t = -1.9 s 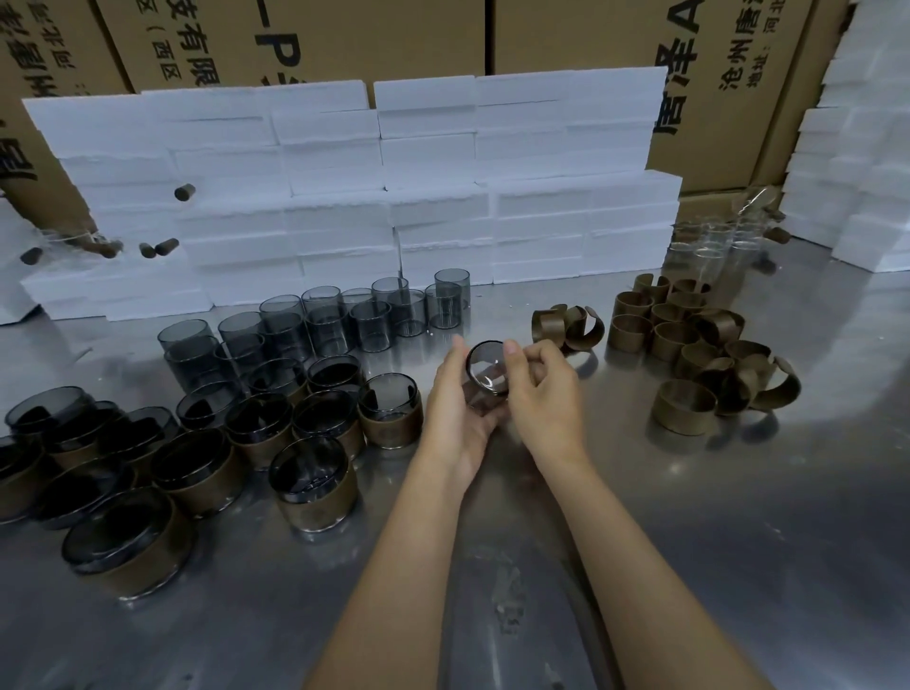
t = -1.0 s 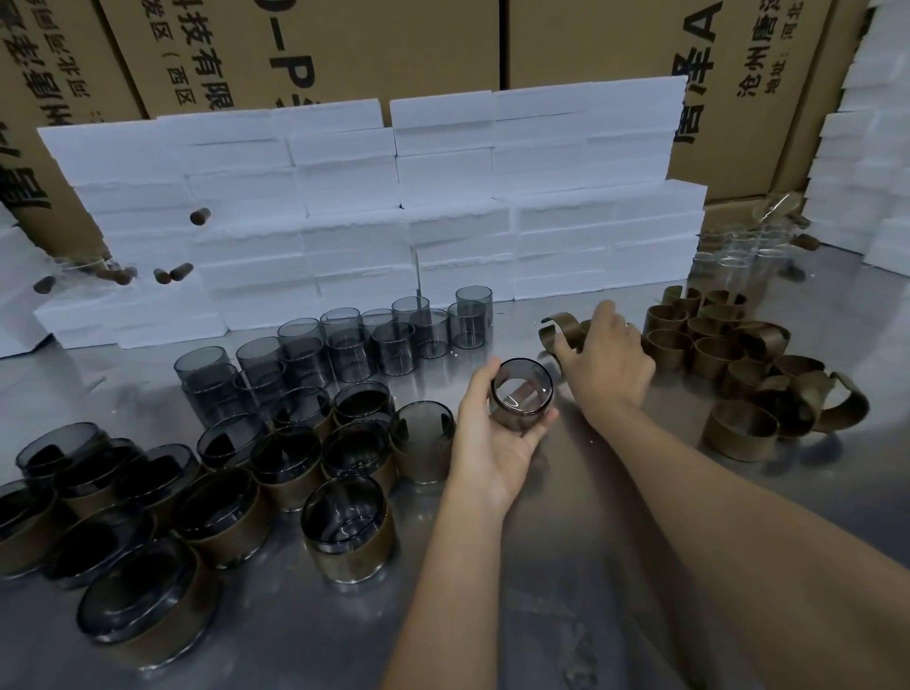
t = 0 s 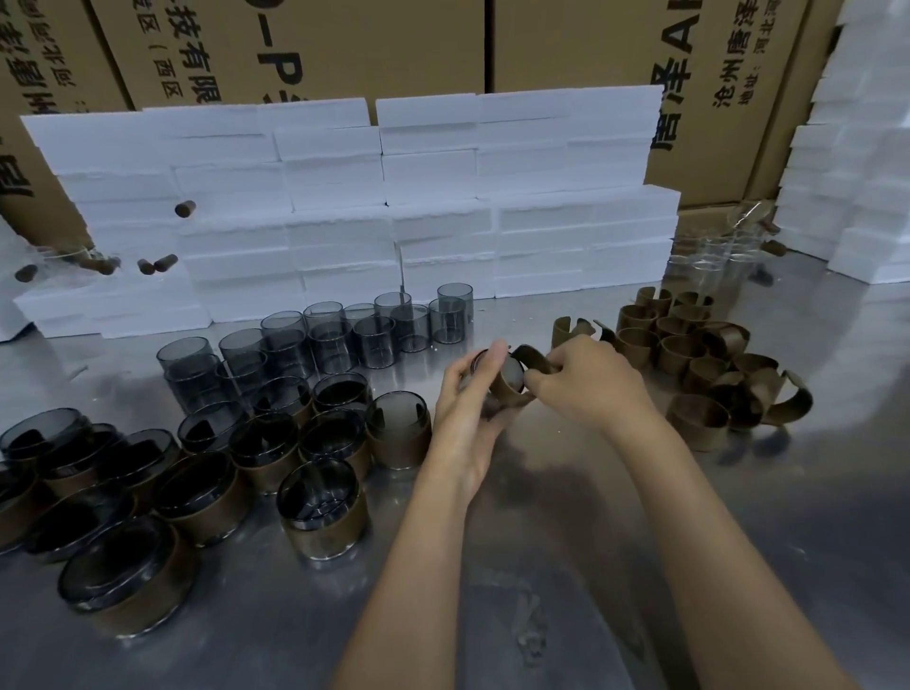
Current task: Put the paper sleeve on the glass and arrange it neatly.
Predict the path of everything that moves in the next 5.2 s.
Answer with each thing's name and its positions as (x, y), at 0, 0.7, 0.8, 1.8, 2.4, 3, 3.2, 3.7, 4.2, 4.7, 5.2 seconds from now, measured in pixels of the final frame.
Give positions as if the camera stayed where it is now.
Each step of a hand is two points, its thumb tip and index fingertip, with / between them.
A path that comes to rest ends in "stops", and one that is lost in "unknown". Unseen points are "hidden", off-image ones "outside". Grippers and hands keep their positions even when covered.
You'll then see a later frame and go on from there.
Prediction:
smoky gray glass: (493, 377) (514, 385) (512, 384) (535, 424) (534, 432) (550, 360) (507, 346) (505, 350) (505, 392) (422, 383) (422, 383)
brown paper sleeve: (523, 370) (512, 383) (511, 382) (536, 434) (536, 429) (554, 357) (511, 349) (510, 354) (523, 402) (435, 385) (435, 385)
left hand: (505, 351)/(500, 354) (512, 353)/(516, 359) (509, 355)/(515, 362) (509, 369)/(515, 391) (493, 360)/(490, 408) (529, 358)/(537, 364) (482, 348)/(511, 339) (459, 336)/(499, 347) (511, 366)/(486, 331) (430, 339)/(434, 311) (251, 371)/(247, 381)
right hand: (532, 373)/(559, 395) (516, 331)/(490, 367) (520, 333)/(492, 369) (519, 356)/(540, 384) (511, 367)/(526, 384) (588, 319)/(563, 328) (513, 353)/(505, 332) (483, 374)/(514, 325) (490, 429)/(494, 379) (478, 390)/(479, 368) (495, 378)/(495, 370)

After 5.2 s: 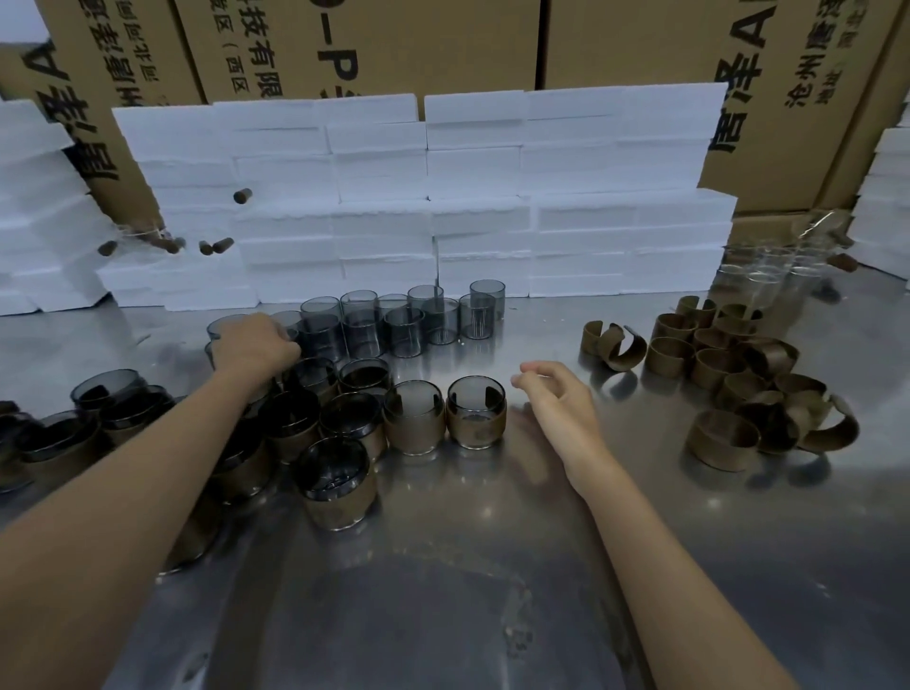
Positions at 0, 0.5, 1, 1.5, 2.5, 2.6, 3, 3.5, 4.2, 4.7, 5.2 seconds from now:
smoky gray glass: (283, 330) (511, 332) (568, 376) (547, 388) (533, 379) (532, 380) (526, 378) (531, 379) (530, 374) (537, 366) (525, 369)
left hand: (287, 350)/(283, 359) (478, 311)/(485, 315) (532, 349)/(542, 363) (526, 360)/(537, 366) (529, 344)/(523, 378) (515, 349)/(520, 369) (508, 336)/(541, 365) (508, 339)/(531, 362) (504, 333)/(545, 372) (500, 353)/(520, 347) (539, 360)/(514, 346)
right hand: (515, 375)/(516, 368) (574, 335)/(546, 355) (583, 337)/(536, 356) (576, 344)/(543, 356) (571, 340)/(523, 370) (573, 341)/(531, 369) (549, 330)/(519, 362) (564, 347)/(520, 376) (530, 340)/(505, 377) (571, 341)/(536, 345) (547, 350)/(519, 355)

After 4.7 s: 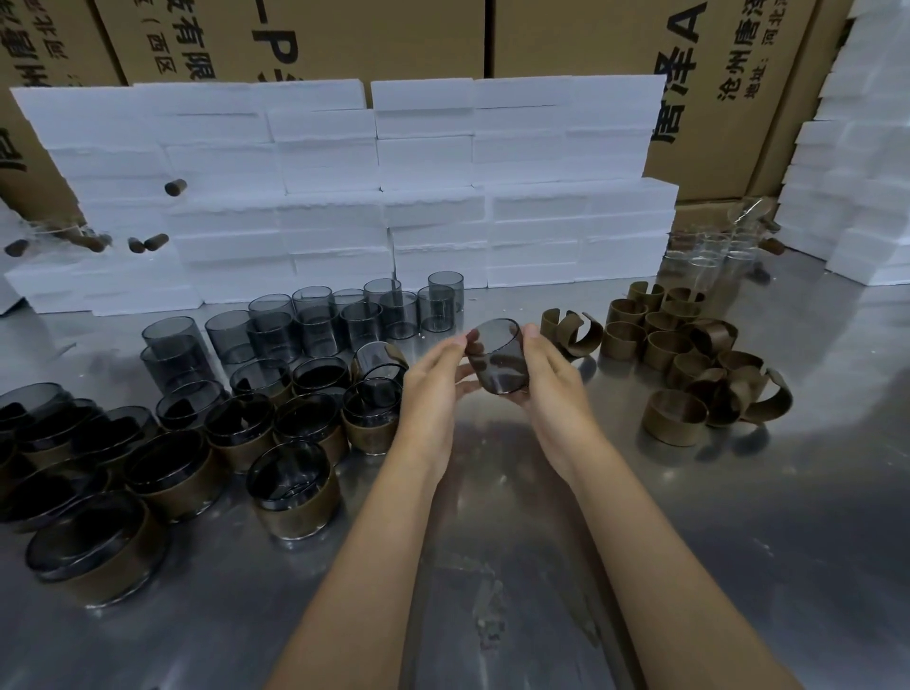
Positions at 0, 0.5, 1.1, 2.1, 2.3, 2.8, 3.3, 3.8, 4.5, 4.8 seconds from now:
smoky gray glass: (498, 356) (486, 358) (512, 359) (488, 365) (494, 365) (488, 368) (485, 362) (495, 363) (503, 394) (512, 404)
brown paper sleeve: (580, 334) (580, 334) (580, 334) (580, 334) (576, 333) (500, 356) (488, 357) (493, 374) (503, 403) (512, 417)
left hand: (461, 345)/(480, 337) (500, 349)/(474, 336) (487, 337)/(517, 347) (480, 336)/(485, 340) (485, 338)/(492, 339) (473, 323)/(489, 338) (483, 331)/(484, 339) (499, 338)/(505, 342) (490, 354)/(517, 368) (495, 354)/(510, 374)
right hand: (530, 329)/(497, 335) (507, 339)/(480, 345) (501, 328)/(512, 334) (597, 344)/(610, 311) (593, 328)/(595, 319) (512, 347)/(490, 345) (492, 318)/(484, 337) (517, 316)/(490, 346) (514, 348)/(506, 363) (527, 342)/(533, 369)

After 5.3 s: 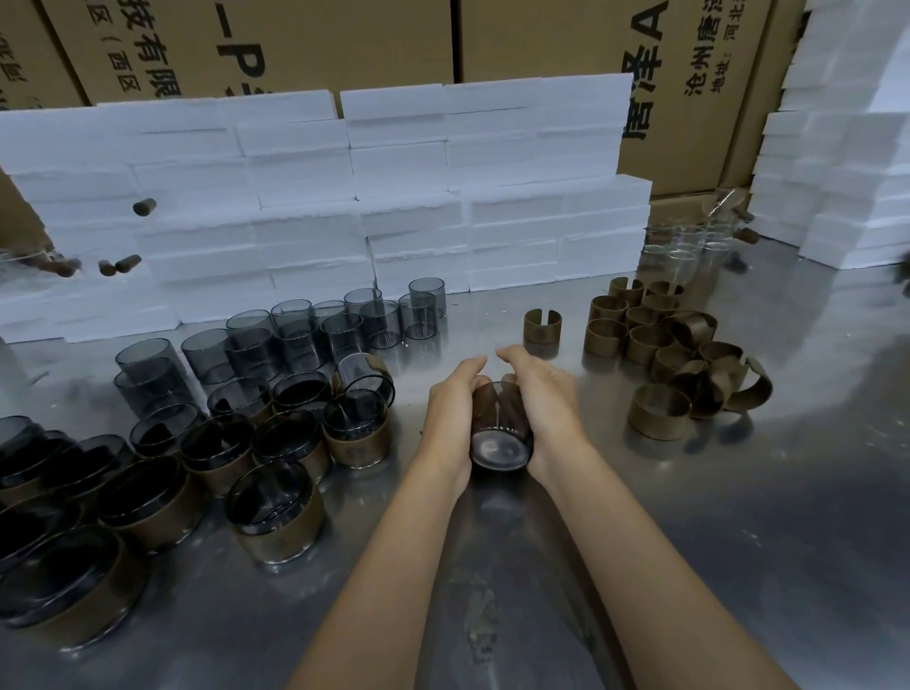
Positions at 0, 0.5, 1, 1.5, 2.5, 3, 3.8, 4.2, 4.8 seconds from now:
smoky gray glass: (500, 425) (501, 400) (490, 383) (180, 325) (191, 401) stops
brown paper sleeve: (500, 411) (501, 387) (493, 392) (189, 338) (196, 412) stops
smoky gray glass: (148, 364) (148, 364) hidden hidden (150, 362) (380, 303) (478, 362) (482, 357) (476, 363)
left hand: (487, 361)/(484, 404) (473, 323)/(485, 384) (517, 365)/(492, 377) (223, 310)/(161, 333) (154, 373)/(135, 380) (388, 284)/(355, 290) (441, 339)/(455, 354) (495, 315)/(515, 323) (441, 339)/(452, 348)
right hand: (493, 354)/(516, 378) (514, 335)/(475, 370) (510, 332)/(462, 368) (508, 348)/(475, 379) (509, 348)/(473, 381) (500, 323)/(477, 352) (519, 334)/(487, 359) (487, 324)/(464, 339) (501, 335)/(490, 359)

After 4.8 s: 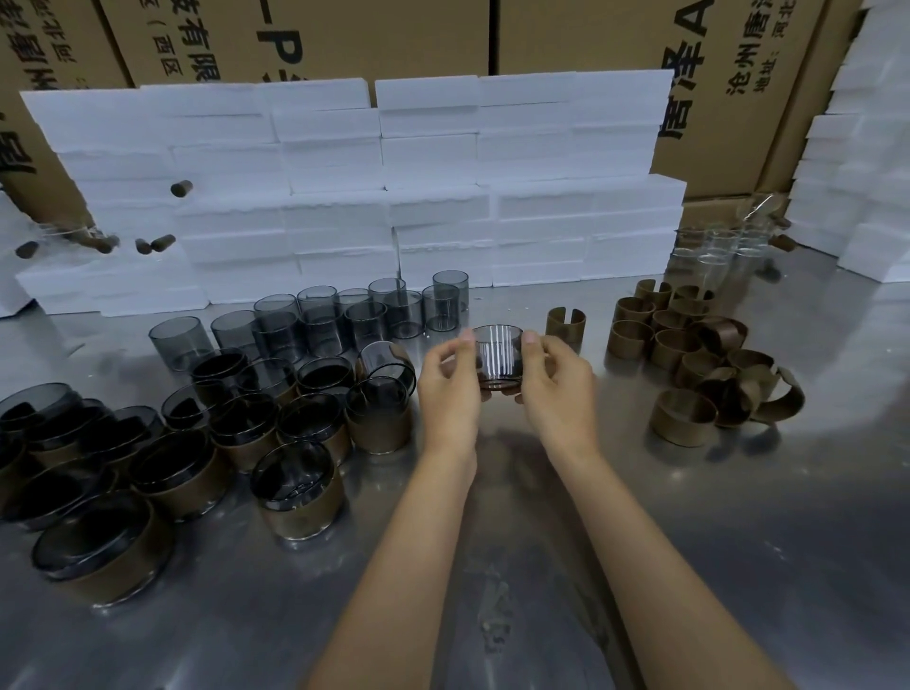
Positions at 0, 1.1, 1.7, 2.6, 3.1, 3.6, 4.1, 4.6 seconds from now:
smoky gray glass: (499, 357) (513, 344) (518, 353) (515, 361) (508, 368) (492, 364) stops
brown paper sleeve: (566, 326) (566, 326) (566, 326) (566, 326) (566, 326) (561, 325) (537, 311) (493, 342)
left hand: (466, 332)/(475, 341) (488, 311)/(525, 326) (531, 356)/(528, 325) (527, 344)/(514, 327) (474, 342)/(494, 349) (482, 335)/(487, 338) (466, 327)/(476, 335) (507, 334)/(499, 336)
right hand: (526, 331)/(514, 354) (510, 311)/(499, 324) (544, 328)/(502, 350) (540, 339)/(505, 354) (507, 328)/(507, 362) (572, 331)/(567, 319) (542, 325)/(539, 320) (494, 353)/(492, 358)

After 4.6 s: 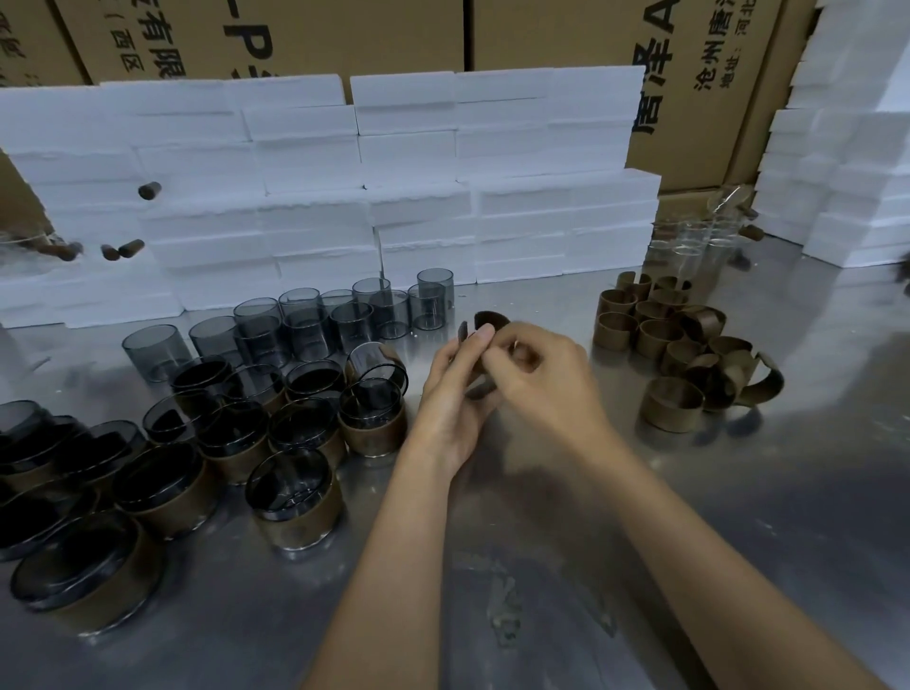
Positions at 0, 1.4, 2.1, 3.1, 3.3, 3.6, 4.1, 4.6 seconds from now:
smoky gray glass: (482, 364) (492, 368) (499, 409) (550, 380) (527, 356) (486, 343) (479, 388) (437, 401)
brown paper sleeve: (486, 339) (489, 374) (501, 417) (551, 384) (528, 353) (487, 346) (484, 395) (438, 416)
left hand: (500, 330)/(490, 333) (453, 334)/(493, 355) (464, 342)/(480, 381) (568, 360)/(543, 370) (507, 338)/(518, 348) (450, 336)/(488, 338) (471, 329)/(467, 293) (222, 302)/(206, 294)
right hand: (488, 349)/(485, 354) (500, 325)/(490, 342) (482, 362)/(481, 370) (579, 302)/(566, 355) (566, 311)/(534, 318) (464, 353)/(476, 330) (446, 413)/(469, 363) (465, 355)/(467, 354)

